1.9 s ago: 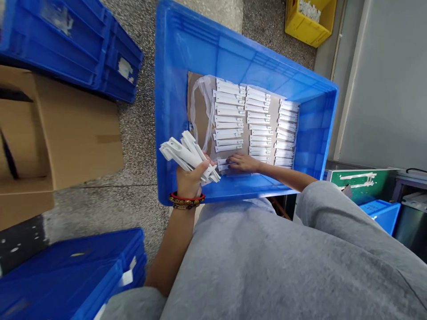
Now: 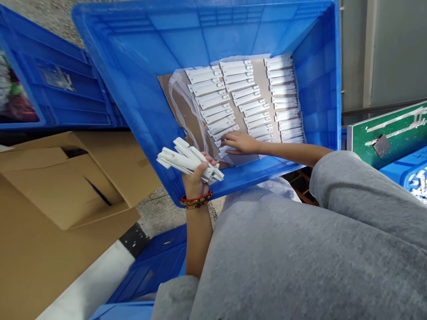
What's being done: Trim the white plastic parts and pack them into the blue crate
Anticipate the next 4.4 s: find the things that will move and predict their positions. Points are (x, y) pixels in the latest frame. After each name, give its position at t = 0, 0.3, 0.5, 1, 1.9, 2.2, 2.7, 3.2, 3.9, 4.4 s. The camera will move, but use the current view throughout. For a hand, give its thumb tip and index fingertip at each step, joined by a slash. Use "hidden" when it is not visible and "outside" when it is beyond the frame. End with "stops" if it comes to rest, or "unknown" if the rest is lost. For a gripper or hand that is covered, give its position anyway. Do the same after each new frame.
bunch of white plastic parts: (189, 162) (196, 161) (199, 160) (206, 157) (201, 156) (208, 155) (193, 156) (198, 155) stops
white plastic strip: hidden hidden (218, 163) (225, 163) (234, 156) (233, 158) (233, 158) (233, 158) (233, 158) hidden
white plastic strip: hidden hidden hidden hidden hidden (222, 160) (232, 161) (235, 156) hidden hidden
left hand: (210, 161)/(204, 156) (218, 164)/(213, 155) (219, 163)/(212, 153) (222, 162)/(216, 160) (216, 161)/(210, 156) (221, 161)/(214, 155) (212, 161)/(212, 160) (217, 161)/(216, 161) stops
right hand: (224, 152)/(220, 148) (207, 158)/(196, 149) (211, 156)/(203, 147) (221, 160)/(223, 145) (245, 153)/(240, 151) (216, 148)/(220, 153) (238, 152)/(238, 149) (239, 147)/(239, 145) unknown

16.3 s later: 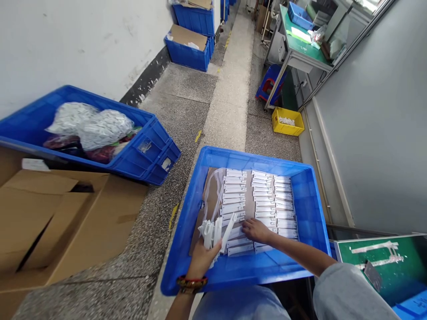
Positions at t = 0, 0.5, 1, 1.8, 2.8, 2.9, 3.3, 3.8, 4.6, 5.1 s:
white plastic strip: hidden hidden hidden hidden (235, 173) (235, 173) (235, 173) (235, 173) (216, 174) (218, 174)
right hand: (243, 233)/(243, 231) (243, 222)/(243, 219) (243, 211)/(242, 209) (242, 197)/(241, 193) (246, 183)/(241, 181) (247, 183)/(243, 181) (244, 184)/(241, 181) (238, 188)/(235, 184) (221, 174)/(221, 172) (241, 175)/(238, 172)

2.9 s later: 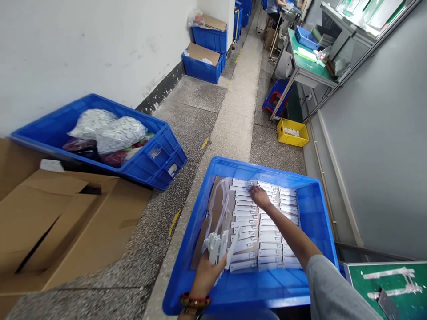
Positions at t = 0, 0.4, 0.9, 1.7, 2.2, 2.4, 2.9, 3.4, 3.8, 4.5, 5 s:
bunch of white plastic parts: (216, 247) (217, 248) (216, 248) (214, 251) (215, 252) (215, 250) (216, 250) (215, 249) (214, 249) (204, 252) (205, 253)
white plastic strip: (242, 182) (242, 182) (242, 182) (222, 183) stops
white plastic strip: hidden hidden hidden hidden hidden hidden hidden hidden (224, 246) (226, 242) (249, 245)
left hand: (224, 253)/(223, 245) (225, 253)/(224, 245) (224, 253)/(225, 244) (221, 258)/(222, 257) (222, 259)/(223, 257) (222, 259)/(222, 256) (222, 258)/(223, 258) (223, 257)/(222, 250) (221, 255)/(220, 246) stops
right hand: (252, 194)/(248, 191) (250, 195)/(247, 191) (245, 198)/(242, 195) (228, 183)/(227, 181) (248, 185)/(245, 182) (252, 188)/(249, 186) (254, 193)/(250, 189) (253, 195)/(250, 191) (234, 185)/(232, 184) (230, 230)/(230, 227) (253, 229)/(249, 229)

